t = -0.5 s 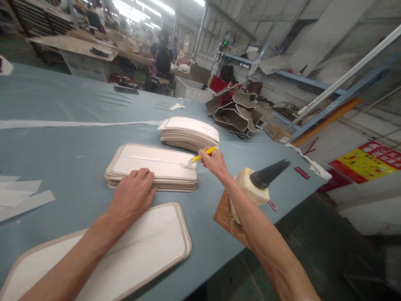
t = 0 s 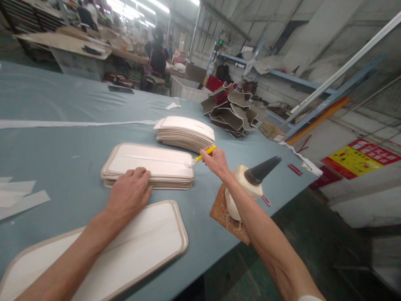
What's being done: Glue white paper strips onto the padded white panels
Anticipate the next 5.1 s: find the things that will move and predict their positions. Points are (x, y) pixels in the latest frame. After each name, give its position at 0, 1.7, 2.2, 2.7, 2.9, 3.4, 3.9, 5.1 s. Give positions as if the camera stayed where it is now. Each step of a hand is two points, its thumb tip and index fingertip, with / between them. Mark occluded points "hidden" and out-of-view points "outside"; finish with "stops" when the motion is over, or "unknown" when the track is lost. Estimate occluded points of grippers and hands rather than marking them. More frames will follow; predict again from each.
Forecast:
yellow-handled glue brush: (200, 157) (200, 155) (167, 156) (164, 161) stops
padded white panel with beige trim: (149, 161) (129, 169) (94, 170) (35, 173) (52, 189) (95, 221) (111, 259) (106, 265)
left hand: (148, 185)/(149, 177) (110, 175)/(112, 183) unknown
right hand: (202, 152)/(202, 158) (212, 149)/(204, 155) (172, 144)/(174, 154) (174, 154)/(182, 163) (149, 189)/(149, 203) (160, 232)/(175, 240) (170, 256)/(190, 261) (167, 255)/(188, 268)

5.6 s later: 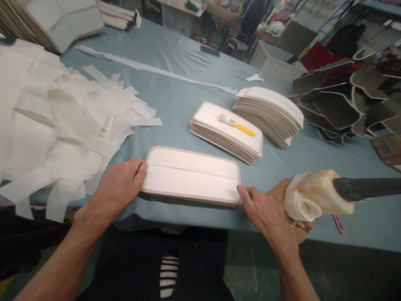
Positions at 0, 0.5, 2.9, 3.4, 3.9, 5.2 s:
white paper strip: hidden hidden (136, 124) (136, 124) (134, 122) (163, 183)
right hand: (240, 187)/(241, 199) (232, 190)/(240, 200) (153, 127)/(155, 123) (152, 125)/(154, 129) (141, 129)/(144, 122) (199, 197)/(195, 203)

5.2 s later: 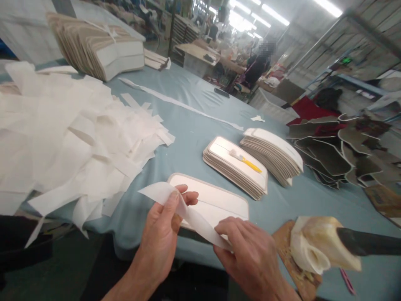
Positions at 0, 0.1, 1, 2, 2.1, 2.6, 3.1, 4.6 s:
white paper strip: (188, 214) (174, 208) (194, 210) (204, 209) stops
left hand: (182, 189)/(184, 189) (187, 201)/(190, 200) (217, 232)/(218, 251) (179, 223)/(184, 218) (178, 222)/(183, 217) (170, 217)/(174, 208) (162, 213)/(163, 203) (166, 193)/(163, 185)
right hand: (222, 234)/(218, 241) (219, 254)/(219, 246) (191, 202)/(197, 216) (187, 193)/(202, 201) (187, 194)/(201, 201) (187, 194)/(202, 200) (188, 195)/(201, 202) (186, 195)/(199, 204)

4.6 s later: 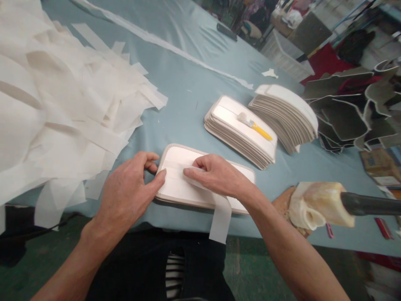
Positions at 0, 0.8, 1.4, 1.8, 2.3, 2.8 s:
white paper strip: (208, 186) (208, 187) (210, 186) (213, 179) stops
left hand: (161, 170)/(156, 161) (155, 168)/(155, 158) (176, 170)/(177, 174) (177, 171)/(178, 170) (174, 185)/(173, 164) (189, 208)/(184, 168)
right hand: (186, 171)/(203, 180) (190, 170)/(200, 180) (190, 176)/(194, 179) (216, 175)/(220, 181) (232, 177)/(231, 184) (237, 180)/(235, 188)

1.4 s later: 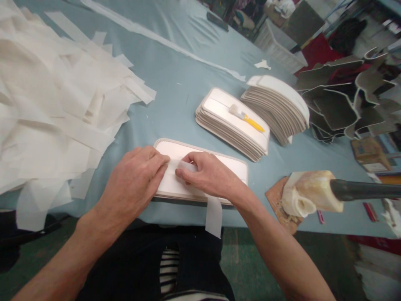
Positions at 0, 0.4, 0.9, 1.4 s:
white paper strip: (200, 180) (204, 172) stops
left hand: (165, 165)/(167, 169) (166, 166)/(168, 166) (163, 180)/(162, 159) (180, 202)/(173, 163)
right hand: (179, 170)/(184, 174) (207, 169)/(211, 174) (222, 170)/(223, 177) (228, 172)/(227, 180)

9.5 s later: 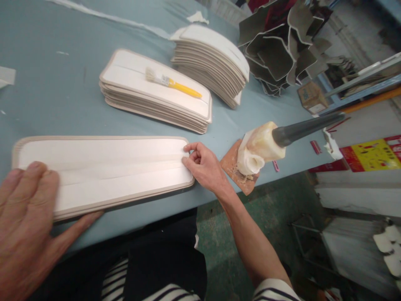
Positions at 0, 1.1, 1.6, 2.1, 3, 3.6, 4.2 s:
right hand: (185, 160)/(184, 152) (87, 135)/(97, 117) (76, 144)/(84, 125) (164, 139)/(156, 127) (139, 201)/(151, 160) (140, 201)/(150, 160) (140, 208)/(147, 160)

